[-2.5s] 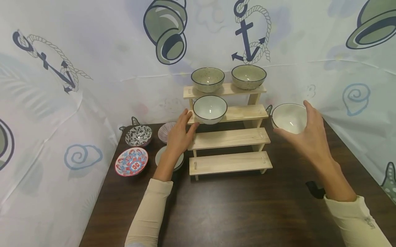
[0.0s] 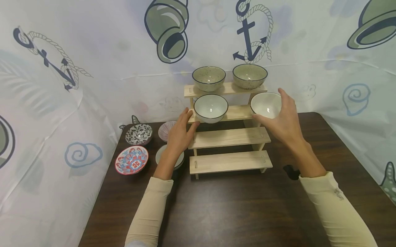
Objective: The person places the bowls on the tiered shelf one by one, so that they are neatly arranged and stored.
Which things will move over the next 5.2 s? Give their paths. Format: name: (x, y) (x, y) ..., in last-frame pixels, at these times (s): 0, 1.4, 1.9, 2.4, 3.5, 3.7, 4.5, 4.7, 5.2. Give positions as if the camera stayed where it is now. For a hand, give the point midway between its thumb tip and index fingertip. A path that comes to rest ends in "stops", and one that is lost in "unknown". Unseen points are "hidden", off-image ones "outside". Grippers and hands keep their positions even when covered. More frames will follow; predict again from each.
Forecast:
white dark-rimmed bowl with floral print: (267, 106) (257, 104) stops
left hand: (190, 116) (190, 116) (190, 116) (190, 116) (190, 117) (190, 117) (181, 122) (175, 135) (172, 154)
right hand: (261, 102) (251, 99) unknown

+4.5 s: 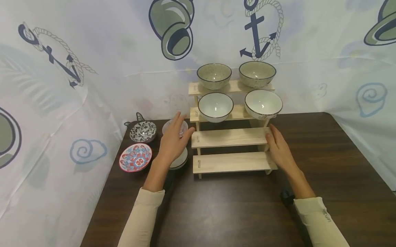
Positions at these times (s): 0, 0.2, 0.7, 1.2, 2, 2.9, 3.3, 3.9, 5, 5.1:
white bowl with brown rim: (174, 157) (174, 157) (174, 157) (174, 157) (172, 155) (167, 146) (168, 143) (173, 142) (187, 142) (189, 142)
left hand: (185, 121) (179, 133) (175, 153) (172, 154) (169, 155) (164, 145) (164, 143) (170, 141) (184, 143) (186, 143)

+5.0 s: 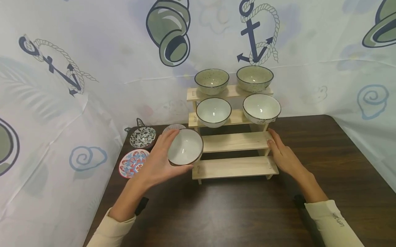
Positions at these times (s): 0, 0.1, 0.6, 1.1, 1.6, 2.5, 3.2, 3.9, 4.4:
white bowl with brown rim: (185, 148) (187, 148) (196, 149) (204, 150) (213, 149) (226, 149) (236, 151) (245, 153) (249, 152)
left hand: (182, 148) (184, 149) (192, 150) (200, 151) (209, 150) (222, 152) (231, 153) (240, 155) (243, 154)

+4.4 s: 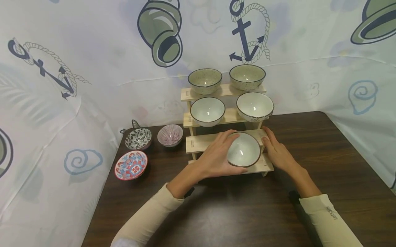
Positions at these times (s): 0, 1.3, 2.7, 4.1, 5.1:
white bowl with brown rim: (243, 150) (251, 145) (255, 138) stops
left hand: (238, 152) (246, 147) (250, 138) (250, 138) (241, 139)

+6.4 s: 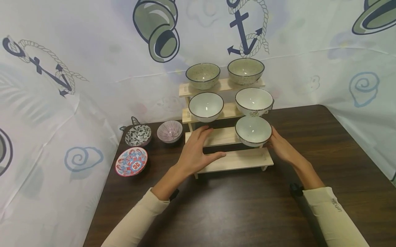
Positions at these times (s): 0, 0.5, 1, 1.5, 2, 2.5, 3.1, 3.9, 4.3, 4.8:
left hand: (213, 142) (206, 140) (193, 134) (184, 133) (177, 131) (173, 130) stops

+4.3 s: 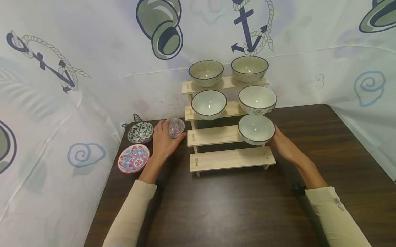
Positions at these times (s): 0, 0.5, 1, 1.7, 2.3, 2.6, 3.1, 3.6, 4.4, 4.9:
pink striped bowl: (173, 128) (173, 128) (173, 128) (174, 128) (170, 138) (169, 138) (169, 132) (167, 137) (162, 145) (163, 150)
left hand: (172, 127) (174, 126) (174, 125) (172, 124) (168, 134) (166, 133) (167, 129) (165, 136) (161, 145) (164, 151)

